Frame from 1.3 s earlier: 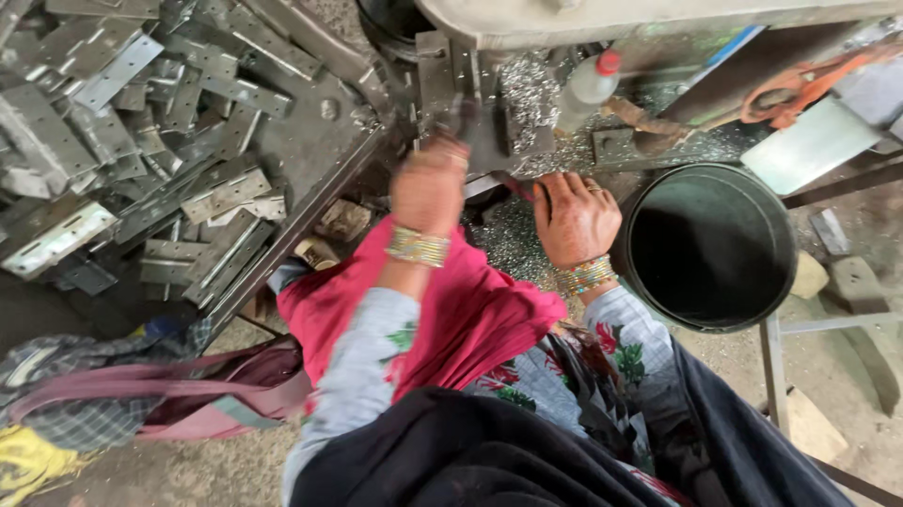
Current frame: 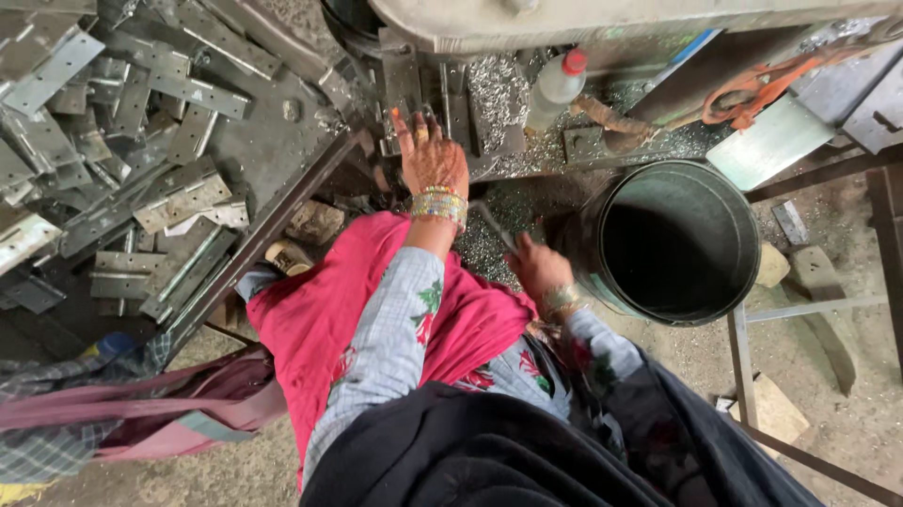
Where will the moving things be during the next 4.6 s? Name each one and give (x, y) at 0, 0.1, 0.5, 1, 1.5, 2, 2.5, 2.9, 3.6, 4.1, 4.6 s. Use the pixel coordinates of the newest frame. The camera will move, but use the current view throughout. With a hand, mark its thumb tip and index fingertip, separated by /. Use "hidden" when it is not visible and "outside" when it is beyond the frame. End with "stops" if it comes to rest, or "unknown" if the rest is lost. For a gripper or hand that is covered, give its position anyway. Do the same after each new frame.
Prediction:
bent metal lever with red grip: (495, 230) (495, 230) (497, 229) (496, 231) (499, 232) (499, 232) (486, 204) (507, 217) (491, 203) (498, 235) (498, 235)
steel hinge: (454, 104) (451, 103) (453, 96) (446, 88) (442, 83) (445, 74) (457, 147) (483, 124) (459, 137) (449, 119) (447, 102)
left hand: (452, 151)/(441, 148) (452, 150)/(440, 144) (451, 159)/(440, 150) (450, 136)/(443, 128) (438, 121)/(431, 115) (441, 116)/(434, 102) (452, 175)/(446, 162) (488, 140)/(488, 125) (447, 168)/(442, 147) (442, 171)/(437, 156) (449, 153)/(443, 148)
right hand: (507, 253)/(523, 242) (502, 254)/(517, 241) (504, 255)/(520, 247) (503, 251)/(520, 244) (504, 252)/(523, 244) (502, 255)/(520, 249) (499, 223)/(519, 213) (504, 224)/(522, 214) (499, 241)/(523, 218) (500, 262)/(516, 260) (504, 258)/(522, 254)

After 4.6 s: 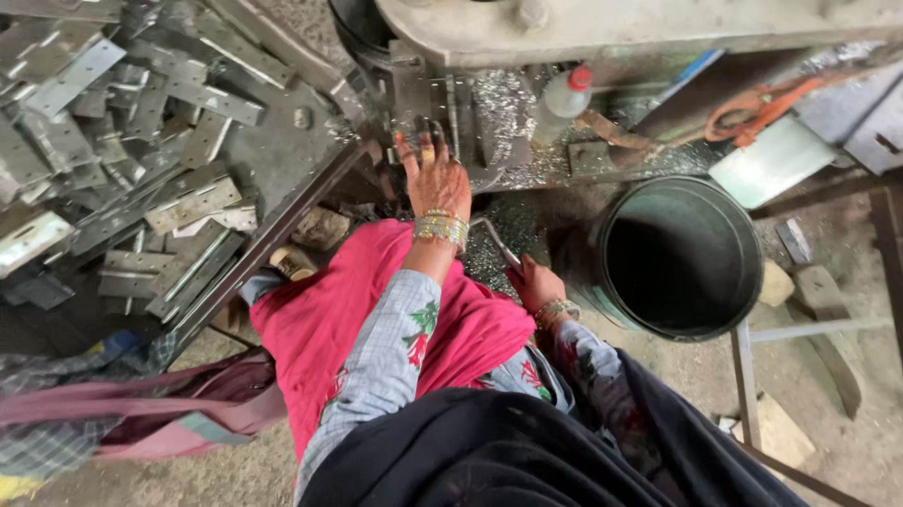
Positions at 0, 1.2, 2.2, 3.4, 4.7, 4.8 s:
bent metal lever with red grip: (501, 245) (497, 240) (500, 236) (502, 237) (468, 206) (481, 209)
steel hinge: (453, 115) (446, 95) (452, 100) (425, 74) stops
left hand: (454, 164)/(448, 160) (445, 142)/(439, 136) (445, 133)/(436, 122) (366, 205)/(361, 179) (423, 160)/(406, 128) (438, 168)/(431, 148)
right hand: (506, 268)/(524, 265) (502, 273)/(518, 265) (507, 261)/(525, 253) (509, 264)/(525, 252) (503, 209)/(513, 201) (506, 221)/(517, 206)

